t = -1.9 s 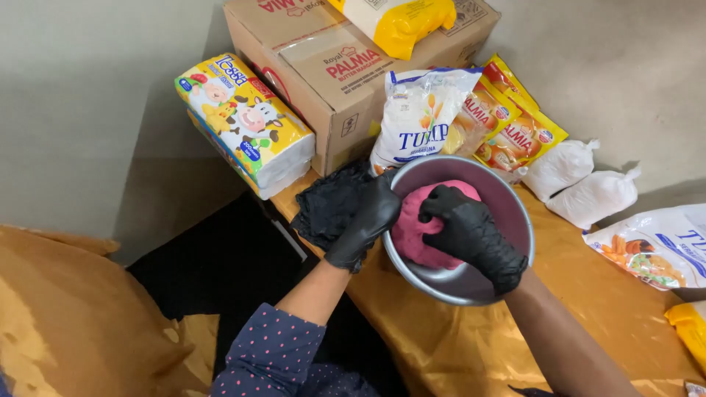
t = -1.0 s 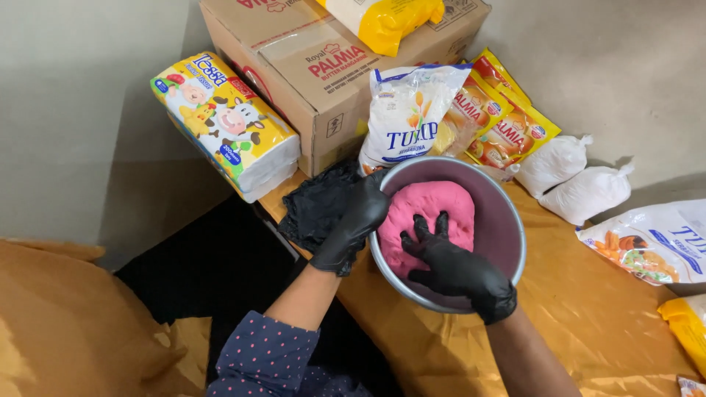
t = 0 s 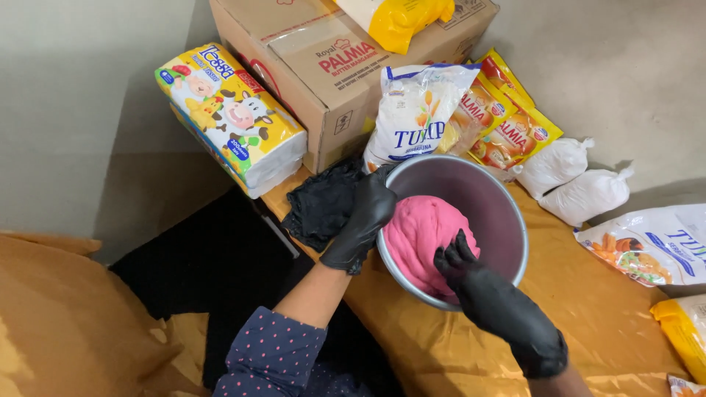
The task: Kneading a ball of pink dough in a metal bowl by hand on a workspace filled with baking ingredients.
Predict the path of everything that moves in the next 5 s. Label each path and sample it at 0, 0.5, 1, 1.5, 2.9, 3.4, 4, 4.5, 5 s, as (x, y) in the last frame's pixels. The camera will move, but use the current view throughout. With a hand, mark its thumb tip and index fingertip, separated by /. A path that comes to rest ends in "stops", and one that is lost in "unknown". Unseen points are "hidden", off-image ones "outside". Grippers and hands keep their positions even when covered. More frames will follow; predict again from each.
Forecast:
pink dough ball: (428, 243) (431, 236) (433, 243) (462, 210) (435, 220) (438, 220) (442, 228) (442, 236) (443, 231)
left hand: (393, 191)/(404, 169) (404, 191)/(405, 179) (401, 195)/(404, 172) (389, 190)/(401, 173) (439, 255)/(426, 244) (448, 231)/(430, 232) (435, 197)/(439, 182) (475, 207)/(443, 211) (443, 196)/(438, 191)
right hand: (463, 284)/(434, 266) (430, 225)/(452, 195) (421, 226)/(427, 202) (475, 201)/(502, 189) (445, 254)/(443, 260) (461, 240)/(446, 229) (465, 208)/(471, 197) (447, 215)/(460, 191) (475, 204)/(483, 196)

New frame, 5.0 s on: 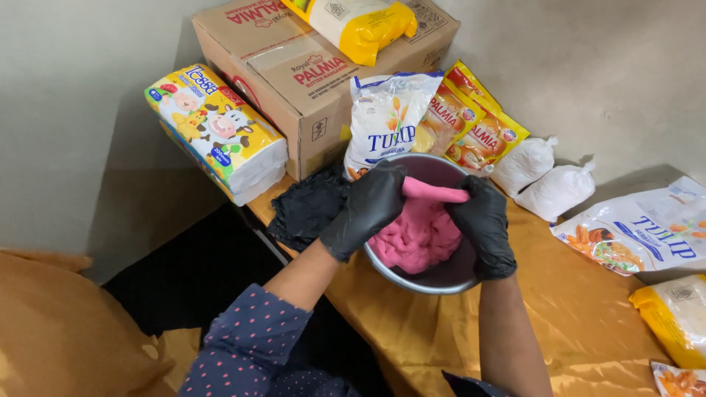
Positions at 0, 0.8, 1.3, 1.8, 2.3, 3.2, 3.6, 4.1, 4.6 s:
pink dough ball: (417, 225) (412, 222) (420, 222) (426, 212) (411, 203) (412, 210) (412, 212) (411, 214) (406, 219)
left hand: (411, 191)/(408, 187) (406, 241)/(399, 237) (384, 168)/(385, 161) (379, 191)/(382, 161) (375, 190)/(388, 161) (397, 209)/(390, 196) (407, 225)/(401, 217) (438, 268)/(424, 214) (437, 245)/(425, 216)
right hand: (445, 199)/(453, 191) (411, 233)/(422, 224) (388, 257)/(366, 193) (430, 189)/(451, 188) (425, 212)/(422, 191) (455, 236)/(442, 221) (412, 246)/(409, 241) (428, 218)/(429, 212) (420, 230)/(422, 209)

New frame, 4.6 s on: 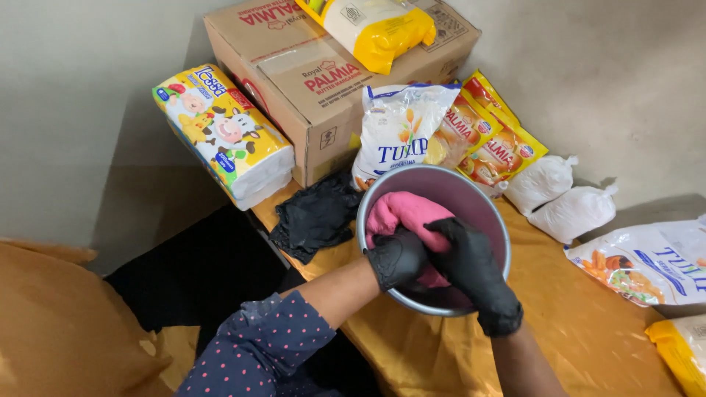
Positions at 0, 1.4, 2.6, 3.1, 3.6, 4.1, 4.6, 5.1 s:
pink dough ball: (413, 229) (402, 226) (435, 231) (424, 232) (431, 234) (432, 224) (412, 214) (419, 226)
left hand: (443, 259)/(433, 227) (355, 180)/(390, 177) (421, 241)/(429, 199) (399, 270)/(439, 202) (429, 207)/(420, 205) (417, 237)/(417, 184) (421, 226)/(417, 197) (399, 180)/(382, 160)
right hand: (427, 244)/(430, 222) (411, 230)/(423, 182) (399, 277)/(392, 262) (421, 276)/(448, 201) (445, 239)/(456, 218) (431, 238)/(449, 194) (426, 253)/(427, 190) (404, 284)/(372, 220)

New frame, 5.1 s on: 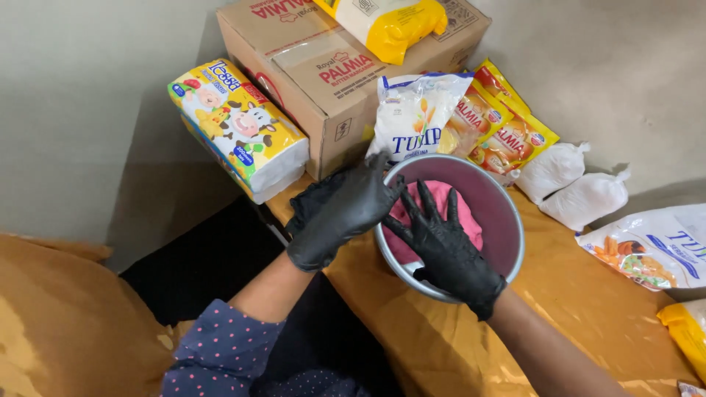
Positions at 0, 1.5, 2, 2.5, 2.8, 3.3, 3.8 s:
left hand: (418, 177)/(399, 157) (415, 194)/(426, 167) (430, 241)/(423, 219) (435, 239)/(438, 226) (432, 252)/(419, 247) (415, 255)/(416, 239) (434, 234)/(431, 227)
right hand: (421, 280)/(389, 217) (466, 242)/(472, 204) (452, 251)/(442, 229) (441, 250)/(437, 248) (458, 253)/(449, 240) (436, 258)/(430, 252) (471, 235)/(450, 224)

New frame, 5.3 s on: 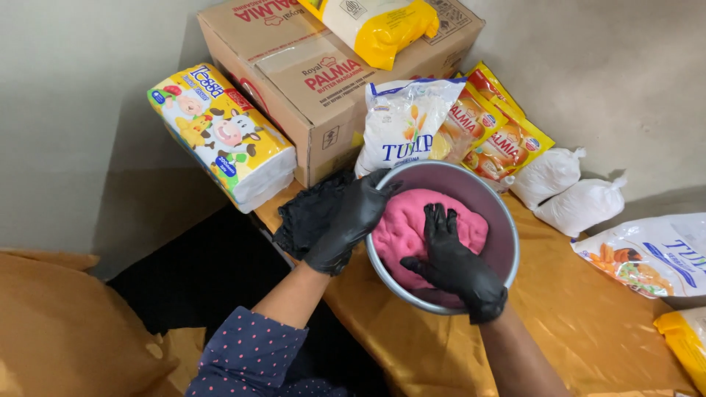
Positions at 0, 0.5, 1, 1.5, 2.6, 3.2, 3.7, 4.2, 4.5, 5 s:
pink dough ball: (428, 235) (436, 230) (435, 236) (428, 228) (420, 228) (419, 235) (434, 250) (423, 233) (428, 233) (440, 241)
left hand: (407, 183)/(405, 174) (407, 154)/(410, 167) (411, 174)/(409, 174) (397, 187)/(401, 172) (387, 195)/(395, 171) (404, 169)/(401, 168) (380, 193)/(395, 177) (401, 189)/(404, 168) (393, 189)/(396, 172) (385, 194)/(400, 172)
right hand: (410, 265)/(430, 215) (388, 266)/(377, 207) (462, 240)/(458, 228) (421, 267)/(409, 227) (430, 262)/(412, 235) (378, 220)/(394, 181) (461, 271)/(454, 256) (435, 220)/(430, 205) (392, 258)/(387, 212) (466, 273)/(461, 256)

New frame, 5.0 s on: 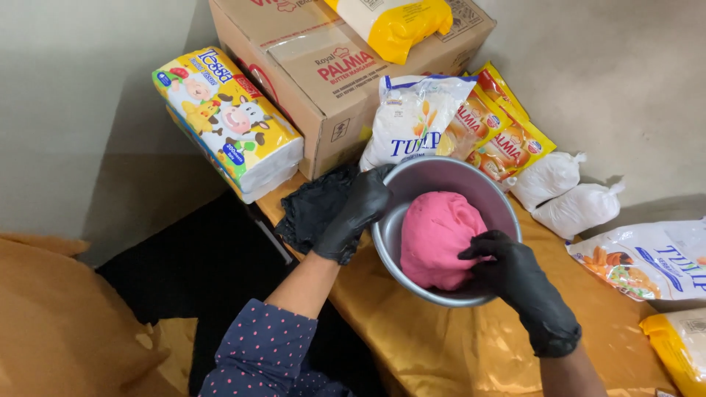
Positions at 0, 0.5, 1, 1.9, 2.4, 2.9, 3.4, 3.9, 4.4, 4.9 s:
pink dough ball: (443, 239) (425, 230) (420, 235) (426, 228) (434, 239) (431, 235) (432, 229) (424, 243) (416, 227) (427, 234)
right hand: (468, 272)/(463, 255) (445, 236)/(437, 219) (397, 222)/(404, 195) (431, 214)/(440, 198) (413, 271)/(412, 247) (449, 214)/(447, 204) (466, 196)/(462, 189) (430, 275)/(424, 237) (425, 200)/(428, 189) (399, 210)/(428, 190)

